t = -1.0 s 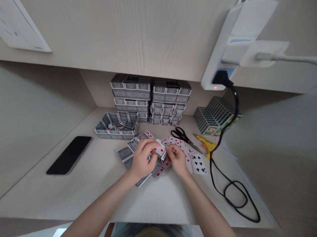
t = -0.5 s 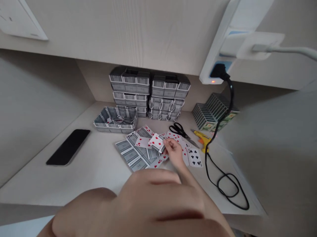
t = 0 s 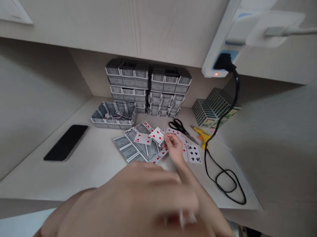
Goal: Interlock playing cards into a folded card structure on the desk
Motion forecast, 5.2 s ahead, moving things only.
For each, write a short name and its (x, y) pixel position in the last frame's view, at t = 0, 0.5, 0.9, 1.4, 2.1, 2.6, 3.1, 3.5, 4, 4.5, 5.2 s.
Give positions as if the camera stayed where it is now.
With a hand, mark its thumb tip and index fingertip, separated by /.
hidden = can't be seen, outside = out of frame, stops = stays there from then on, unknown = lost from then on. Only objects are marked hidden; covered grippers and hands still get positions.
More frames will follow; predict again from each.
folded playing card piece with red diamond face: (158, 137) (163, 107) (171, 109) (164, 112) (160, 120) (155, 130) (154, 127) (153, 127) (154, 128) (154, 131) (152, 131)
left hand: (182, 216)/(197, 224) (159, 108)/(158, 98) (165, 109)/(167, 94) (158, 107)/(160, 103) (155, 115)/(153, 118) (147, 124)/(148, 128) (148, 122)/(149, 123) (148, 122)/(148, 124) (148, 123)/(150, 123) (148, 124)/(151, 125) (152, 118)/(151, 124)
right hand: (166, 137)/(165, 138) (172, 112)/(170, 111) (180, 104)/(175, 105) (173, 107)/(168, 106) (171, 116)/(166, 118) (163, 127)/(158, 128) (161, 125)/(159, 124) (161, 124)/(158, 126) (161, 125)/(158, 124) (160, 126)/(159, 127) (157, 121)/(150, 133)

